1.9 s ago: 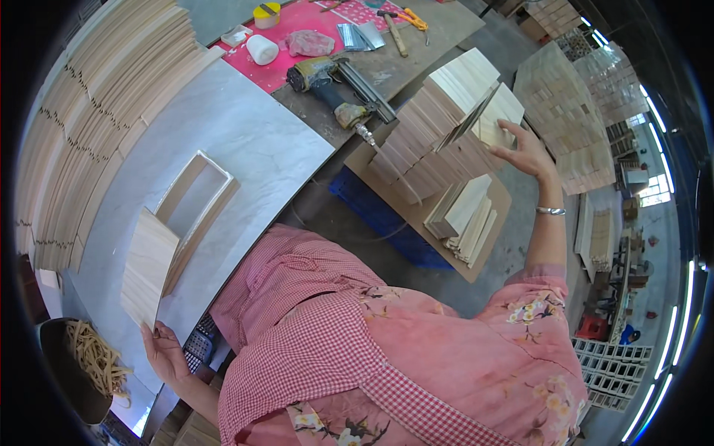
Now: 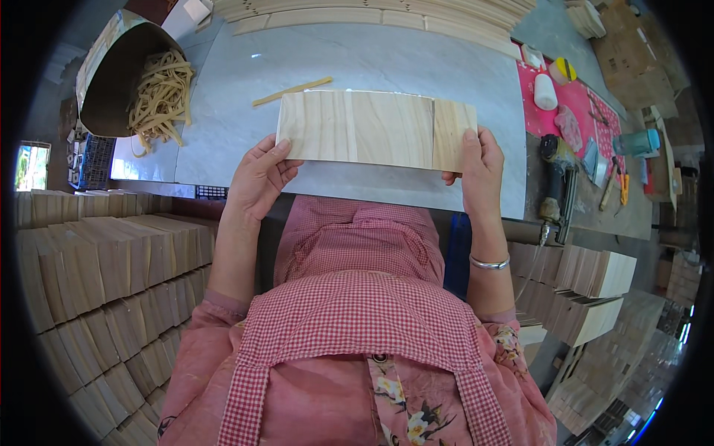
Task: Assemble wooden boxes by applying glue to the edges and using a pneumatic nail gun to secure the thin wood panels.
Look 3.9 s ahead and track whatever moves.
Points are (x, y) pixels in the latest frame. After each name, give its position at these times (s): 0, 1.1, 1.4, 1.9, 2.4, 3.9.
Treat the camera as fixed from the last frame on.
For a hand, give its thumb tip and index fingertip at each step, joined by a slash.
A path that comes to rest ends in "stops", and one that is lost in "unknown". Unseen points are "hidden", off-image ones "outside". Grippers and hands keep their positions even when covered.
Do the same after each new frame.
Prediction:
long thin wood panel: (355, 128) (352, 131) (355, 134) (354, 135) (351, 136) (356, 145)
short thin wood panel: (453, 134) (470, 146) (464, 140) (455, 139) (453, 141) (460, 152)
left hand: (284, 144)/(291, 136) (277, 148)/(285, 138) (281, 150)/(289, 140) (282, 151)/(290, 142) (280, 154)/(287, 144) (283, 165)/(291, 153)
right hand: (469, 131)/(456, 131) (474, 156)/(478, 142) (467, 147)/(479, 138) (445, 151)/(467, 138) (432, 159)/(479, 127) (471, 159)/(481, 136)

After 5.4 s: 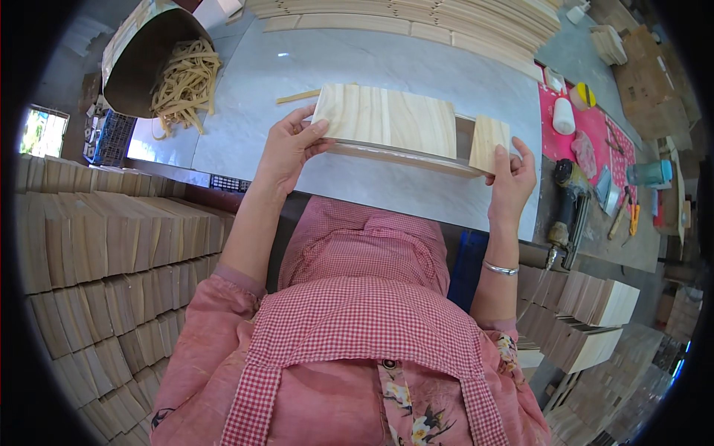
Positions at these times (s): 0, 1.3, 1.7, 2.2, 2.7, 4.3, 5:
long thin wood panel: (387, 118) (376, 120) (374, 122) (373, 123) (387, 125) stops
short thin wood panel: (490, 145) hidden (505, 157) (505, 157) (505, 157) (471, 142) (468, 141)
left hand: (321, 122)/(316, 109) (320, 151)/(317, 135) (321, 149)/(318, 140) (319, 148)/(316, 140) stops
right hand: (501, 147)/(505, 139) (428, 156)/(425, 99) (422, 158)/(419, 102) (421, 158)/(416, 104) (432, 140)/(447, 97) (489, 150)/(486, 151) (486, 148)/(483, 150)

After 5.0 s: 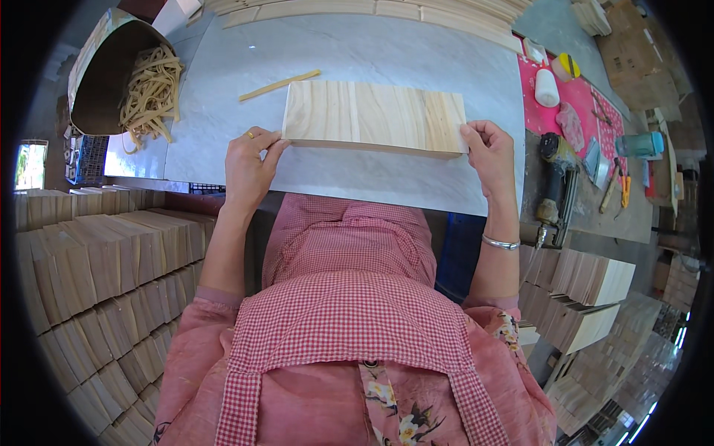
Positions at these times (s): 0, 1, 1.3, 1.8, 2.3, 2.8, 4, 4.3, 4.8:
short thin wood panel: (445, 122) (443, 122) (442, 122) (443, 123) (475, 107) (423, 126) (379, 117) (426, 152) (425, 123)
pink cloth: (570, 126) (570, 126) (570, 126) (570, 126) (570, 126) (570, 126) (574, 125) (446, 117) (461, 101)
right hand: (465, 127)/(463, 129) (461, 129)/(463, 133) (461, 130)/(463, 134) (459, 130)/(459, 132) (485, 130)/(487, 124) (442, 155)/(449, 145) (565, 113)/(572, 111) (439, 127)/(453, 108) (445, 104)/(466, 91)

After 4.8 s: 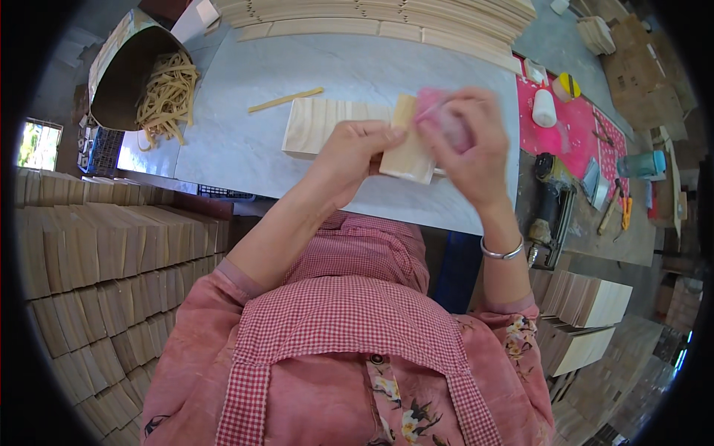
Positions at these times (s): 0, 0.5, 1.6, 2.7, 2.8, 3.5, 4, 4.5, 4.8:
short thin wood panel: (411, 142) (411, 149) (396, 167) (429, 184) (435, 178) (442, 141) (437, 141) stops
pink cloth: (443, 120) (438, 162) (424, 169) (560, 141) stops
left hand: (400, 145)/(407, 147) (401, 146)/(408, 153) (380, 168)/(389, 173) (422, 188)/(440, 193) (426, 193)/(441, 198) (411, 175)/(411, 125) (414, 173)/(417, 130) (416, 172)/(424, 137) unknown
right hand: (431, 124)/(450, 111) (432, 169)/(446, 163) (417, 168)/(434, 162) (459, 155)/(453, 146) (467, 149)/(461, 141) (448, 109)/(444, 116) (445, 111)/(440, 117) stops

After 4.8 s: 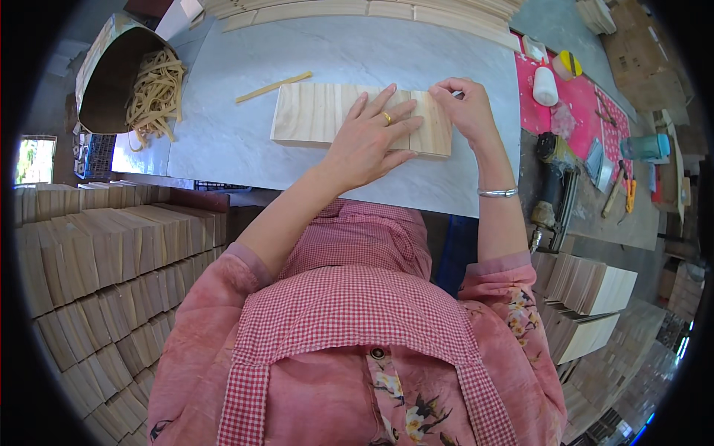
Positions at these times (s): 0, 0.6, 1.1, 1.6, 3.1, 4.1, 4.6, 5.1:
right hand: (435, 91)/(434, 93) (434, 94)/(432, 92) (453, 159)/(455, 151) (446, 164)/(446, 161) (441, 164)/(445, 162) (453, 168)/(455, 165) (461, 151)/(468, 133) (460, 161)/(464, 143)

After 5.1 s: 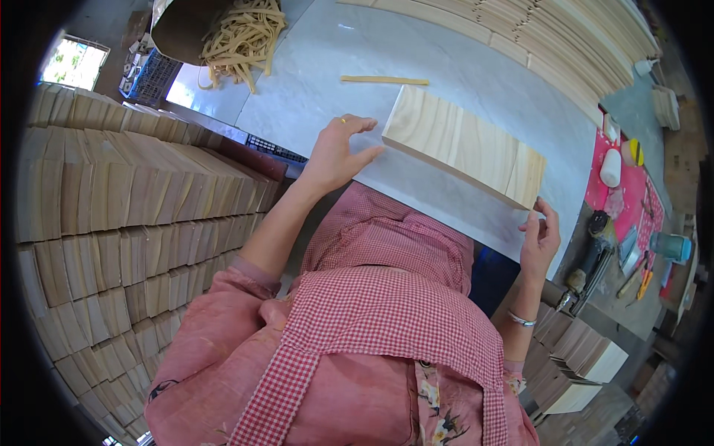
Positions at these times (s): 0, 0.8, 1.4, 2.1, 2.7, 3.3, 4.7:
pneumatic nail gun: (591, 253) (591, 253) (591, 253) (591, 253) (591, 253) (595, 242) (574, 240)
left hand: (377, 146)/(375, 123) (380, 139)/(375, 129) (378, 140)/(371, 126) (495, 194)/(504, 165) (493, 191)/(504, 164) (499, 184)/(503, 160) (507, 186)/(517, 157)
right hand: (530, 213)/(538, 199) (526, 216)/(529, 212) (525, 214)/(526, 211) (523, 215)/(524, 213) (520, 216)/(522, 214) (582, 246)/(599, 252) (557, 249)/(563, 256)

